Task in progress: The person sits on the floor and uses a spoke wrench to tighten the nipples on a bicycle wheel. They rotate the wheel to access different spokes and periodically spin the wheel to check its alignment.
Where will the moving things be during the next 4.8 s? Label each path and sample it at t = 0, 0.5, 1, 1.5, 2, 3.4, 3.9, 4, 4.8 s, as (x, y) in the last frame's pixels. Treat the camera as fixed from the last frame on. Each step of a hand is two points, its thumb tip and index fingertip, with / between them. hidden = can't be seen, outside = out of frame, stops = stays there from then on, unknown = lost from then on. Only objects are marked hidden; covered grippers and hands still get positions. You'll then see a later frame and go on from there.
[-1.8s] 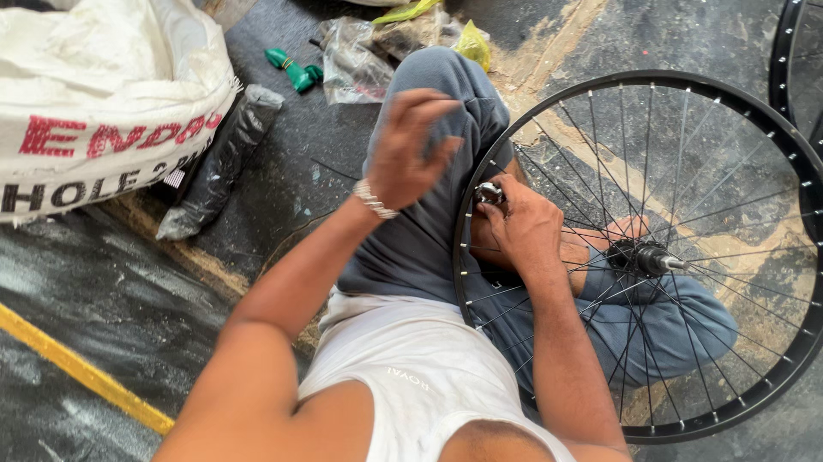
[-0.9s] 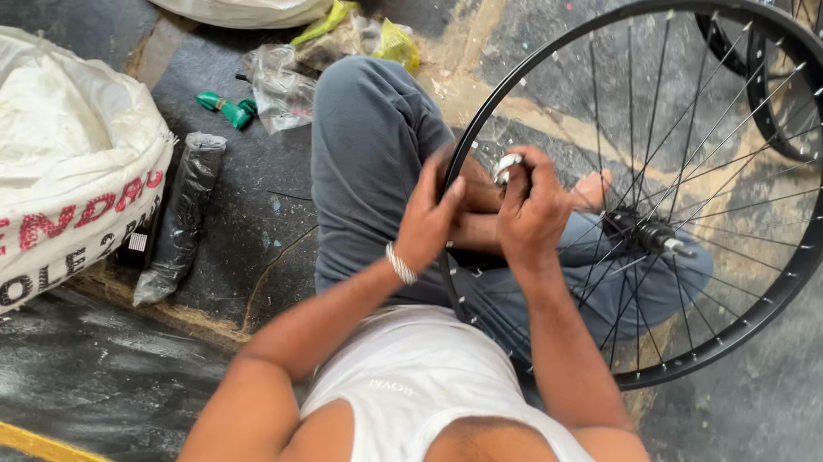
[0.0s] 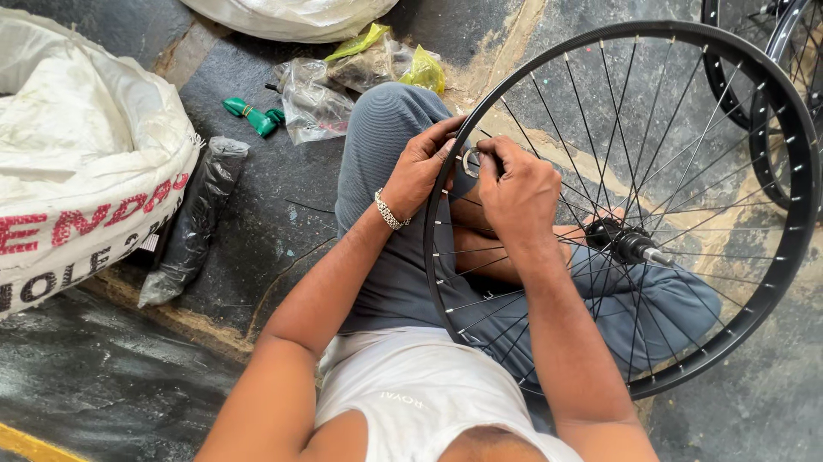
round silver spoke wrench: (475, 162) (472, 156) (472, 158) (466, 159) (472, 159) (458, 191) (466, 220) (462, 223) (452, 221)
right hand: (485, 153)/(483, 143) (471, 161)/(469, 148) (470, 157)/(469, 155) (473, 164)/(479, 168) (461, 173)/(477, 167) (453, 207)/(462, 196) (469, 231)/(478, 226) (467, 225)/(469, 216) (450, 235)/(460, 227)

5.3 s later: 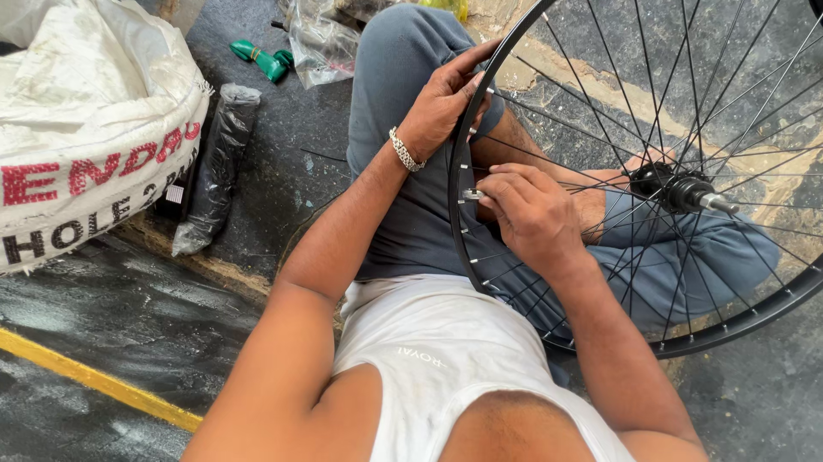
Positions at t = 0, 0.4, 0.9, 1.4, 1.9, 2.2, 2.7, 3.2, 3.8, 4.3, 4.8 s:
black spoked bicycle wheel: (669, 175) (667, 176) (666, 175) (670, 174) (681, 180) (698, 179) (714, 165) (688, 168) (686, 177) stops
round silver spoke wrench: (475, 195) (470, 199) (476, 200) (476, 199) (482, 182) (498, 181) (514, 140) (512, 94) (548, 88) (506, 118) (510, 124)
left hand: (486, 78)/(501, 39) (489, 78)/(502, 39) (489, 76)/(503, 38) (491, 75)/(504, 37) (520, 50)/(542, 11) (518, 58)/(538, 35) (496, 170)/(479, 112) (493, 125)/(493, 80) (473, 112)/(501, 79) (488, 115)/(502, 76) (488, 116)/(502, 77)
right hand: (482, 196)/(484, 185) (480, 203)/(480, 192) (465, 217)/(481, 196) (474, 218)/(471, 183) (503, 180)/(502, 177) (482, 193)/(505, 175) (498, 150)/(526, 115) (497, 106)/(522, 88) (554, 96)/(566, 85) (509, 122)/(511, 107) (504, 132)/(513, 113)

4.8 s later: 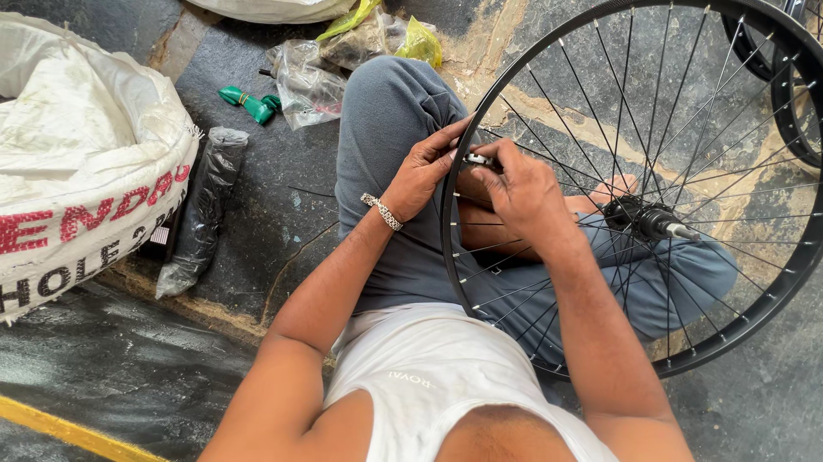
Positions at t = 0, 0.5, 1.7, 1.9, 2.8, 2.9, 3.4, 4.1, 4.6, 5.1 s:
black spoked bicycle wheel: (639, 201) (638, 206) (634, 209) (636, 207) (637, 206) (637, 206) (635, 211) (643, 220) (621, 188) (619, 188)
round silver spoke wrench: (481, 160) (474, 169) (462, 199) (462, 198) (468, 197) (471, 199) (473, 198) (536, 197) (566, 236) (502, 261)
left hand: (462, 154)/(472, 120) (465, 156)/(476, 121) (464, 157)/(476, 121) (468, 158)/(480, 120) (468, 152)/(482, 116) (469, 154)/(483, 115) (468, 155)/(481, 119) (469, 212)/(460, 183) (454, 146)/(448, 78) (467, 185)/(464, 113)
right hand: (476, 168)/(483, 151) (471, 180)/(484, 179) (467, 198)/(474, 198) (467, 200)/(477, 201) (482, 202)/(486, 200) (465, 209)/(491, 202) (458, 209)/(478, 183) (524, 190)/(525, 176) (554, 233)/(566, 221) (495, 262)/(506, 252)

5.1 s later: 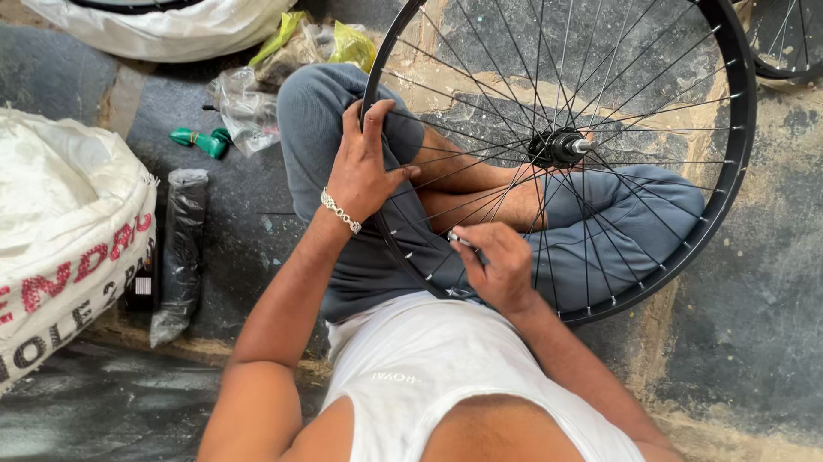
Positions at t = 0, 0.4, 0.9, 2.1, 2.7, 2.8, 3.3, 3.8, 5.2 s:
round silver spoke wrench: (458, 239) (487, 247) (554, 238) (399, 121) (400, 121) (397, 124) (384, 127) (380, 126) (388, 127)
left hand: (416, 173)/(391, 105) (454, 211)/(435, 149) (468, 222)/(463, 186) (467, 236)/(453, 213) (374, 127)/(356, 100) (365, 66)/(343, 35) (413, 29)/(419, 25) (420, 22)/(426, 22) (422, 29)/(431, 14)
right hand: (453, 241)/(458, 229) (484, 247)/(491, 239) (553, 234)/(562, 228) (397, 123)/(401, 111) (395, 126)/(400, 112) (395, 127)/(398, 113) (385, 129)/(393, 120) (370, 142)/(383, 107) (383, 136)/(392, 120)

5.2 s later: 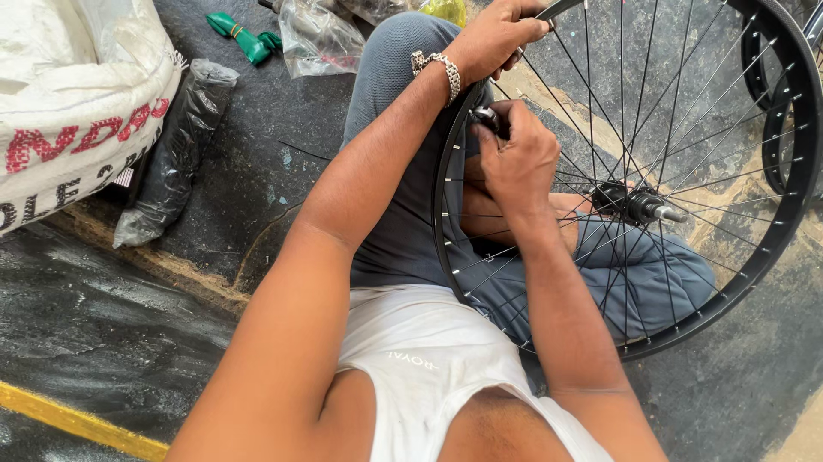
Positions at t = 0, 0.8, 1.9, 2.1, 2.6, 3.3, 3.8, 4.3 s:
round silver spoke wrench: (485, 117) (495, 117) (469, 151) (466, 152) (469, 153) (461, 183) stops
right hand: (475, 124)/(493, 112) (493, 128)/(505, 121) (471, 158)/(479, 151) (474, 149)/(478, 146) (465, 167)/(477, 161) (467, 178)/(471, 174) (462, 186)/(471, 189) (466, 192)/(469, 181)

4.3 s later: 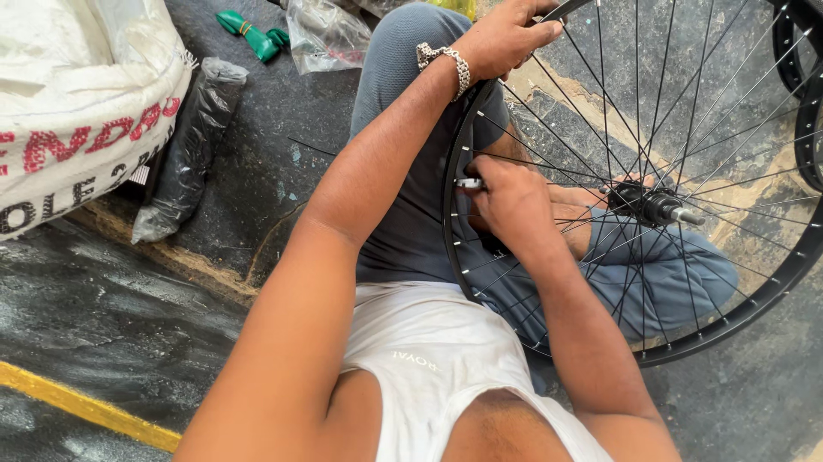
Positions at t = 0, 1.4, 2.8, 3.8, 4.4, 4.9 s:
black spoked bicycle wheel: (646, 187) (662, 205) (653, 199) stops
round silver spoke wrench: (471, 184) (507, 119) (494, 149) (494, 150) (481, 174) (482, 176)
left hand: (556, 27)/(563, 3) (557, 62)/(559, 15) (556, 63)/(556, 28) stops
right hand: (473, 187)/(476, 176) (501, 135)/(522, 107) (501, 140)/(502, 140) (492, 162)/(504, 158) (484, 185)/(490, 173) (490, 168)/(492, 165)

